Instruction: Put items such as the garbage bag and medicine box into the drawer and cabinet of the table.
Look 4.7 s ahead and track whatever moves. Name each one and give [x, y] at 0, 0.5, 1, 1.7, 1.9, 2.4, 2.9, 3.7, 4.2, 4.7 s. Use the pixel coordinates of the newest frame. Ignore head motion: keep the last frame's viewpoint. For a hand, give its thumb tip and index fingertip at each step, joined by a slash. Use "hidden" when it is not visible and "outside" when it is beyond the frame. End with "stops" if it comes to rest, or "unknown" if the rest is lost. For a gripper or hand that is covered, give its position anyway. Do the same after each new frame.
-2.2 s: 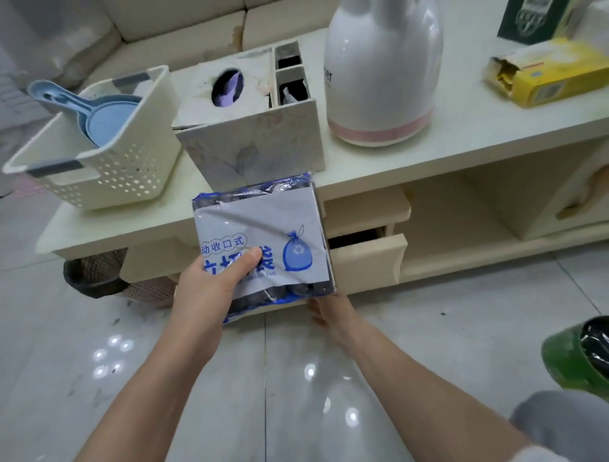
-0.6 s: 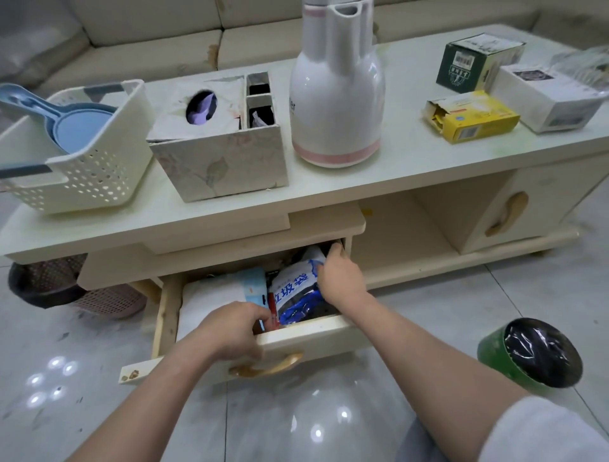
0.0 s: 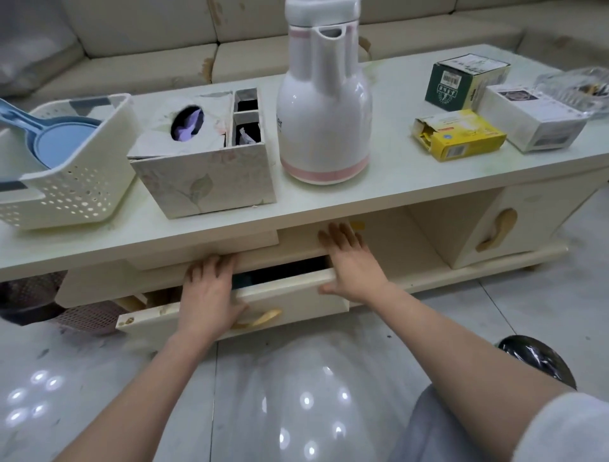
cream drawer with wooden handle: [247, 311] [258, 292] [239, 293] stops
yellow medicine box: [460, 134] [460, 134] [460, 134] [437, 128] [426, 133] [417, 113] [422, 113] [486, 278] [402, 280] [387, 267]
white medicine box: [531, 116] [531, 116] [531, 116] [531, 116] [513, 110] [473, 46] [474, 66] [592, 236] [460, 252] [445, 236]
dark green and white box: [465, 83] [465, 83] [465, 83] [465, 83] [465, 83] [465, 83] [463, 108] [533, 270] [437, 278] [423, 260]
left hand: [243, 308]/[229, 261] [244, 280]/[233, 258] [444, 163]/[436, 159] [427, 125]/[428, 131] [416, 126]/[409, 137] [403, 105]/[386, 122] [408, 108]/[409, 113] [469, 280]/[472, 279] [400, 256]/[391, 254] [397, 290]/[371, 263]
right hand: [316, 287]/[322, 230] [324, 261]/[319, 233] [447, 120]/[457, 106] [480, 100]/[497, 76] [511, 126]/[541, 90] [481, 38]/[502, 27] [487, 62]/[481, 72] outside/[595, 236] [460, 264]/[463, 253] [444, 248]/[447, 241]

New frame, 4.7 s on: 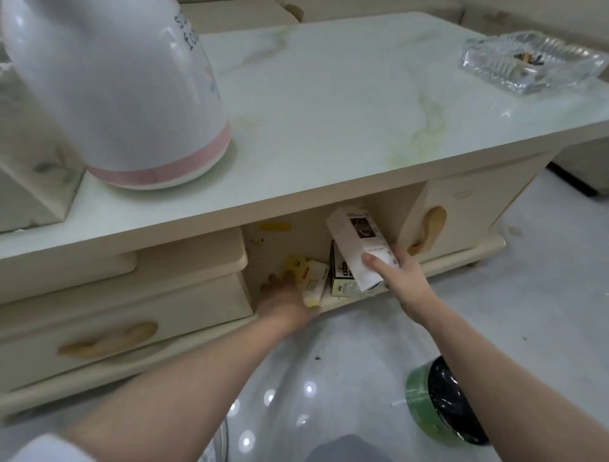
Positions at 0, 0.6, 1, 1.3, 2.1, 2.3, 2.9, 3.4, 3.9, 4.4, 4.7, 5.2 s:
yellow medicine box: [307, 280] [286, 271] [298, 258] [306, 250] [281, 242] [275, 241] [306, 257] [319, 262] stops
white medicine box: [363, 245] [306, 266] [306, 268] [294, 263] [294, 245] [310, 237] [348, 228] [352, 239] stops
dark green and white box: [344, 272] [362, 265] [357, 267] [344, 251] [350, 256] stops
cream cabinet door with wooden handle: [466, 211] [466, 211] [466, 211] [466, 211] [466, 211] [466, 211] [466, 211] [466, 210] [505, 220] [588, 255] [599, 252] [599, 252]
green can with black top: [442, 402] [442, 402] [442, 402] [442, 402] [442, 402] [442, 402] [442, 402] [442, 402] [442, 402] [442, 402] [442, 402] [495, 385]
left hand: [319, 308]/[291, 274] [277, 247]/[290, 258] [289, 254]/[285, 259] [276, 251]/[282, 260] [265, 248]/[262, 247] [293, 257]/[267, 239] [292, 285]/[289, 250] [462, 189]/[484, 175] [477, 138]/[489, 126] [481, 166]/[484, 132] stops
right hand: [362, 259]/[371, 247] [295, 272]/[329, 261] [366, 292]/[362, 261] [340, 269]/[352, 254] [291, 275]/[321, 249] [308, 264]/[339, 246] [345, 257]/[374, 236] [414, 233]/[441, 226] [456, 259]/[489, 265] outside [521, 352]/[547, 351] [500, 386]/[484, 386]

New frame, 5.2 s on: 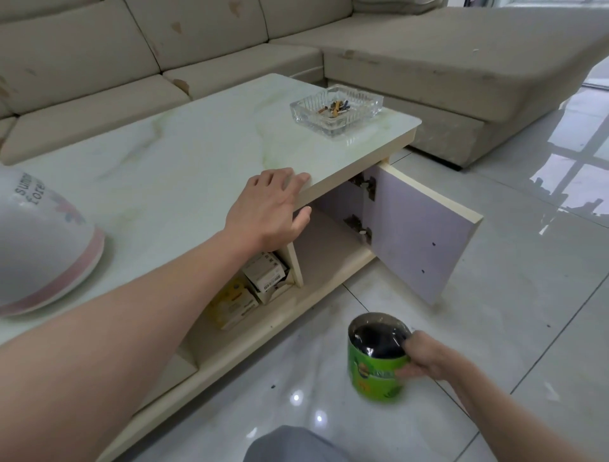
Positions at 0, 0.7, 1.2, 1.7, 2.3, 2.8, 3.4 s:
cream cabinet door with wooden handle: [422, 231] [422, 231] [422, 231] [410, 237] [334, 228] [326, 231] [280, 262]
green can with black top: [378, 355] [337, 252] [321, 242] [321, 242] hidden hidden hidden
left hand: [306, 206]/[303, 178] [302, 204]/[302, 176] [301, 205]/[304, 176] [300, 197]/[304, 174] [294, 184]/[301, 180] [295, 182]/[299, 177] outside
right hand: [406, 352]/[396, 356] [346, 244]/[348, 237] [350, 278]/[352, 281] [411, 271]/[431, 246] [302, 269]/[310, 265] [290, 267]/[296, 258] outside/[18, 178]

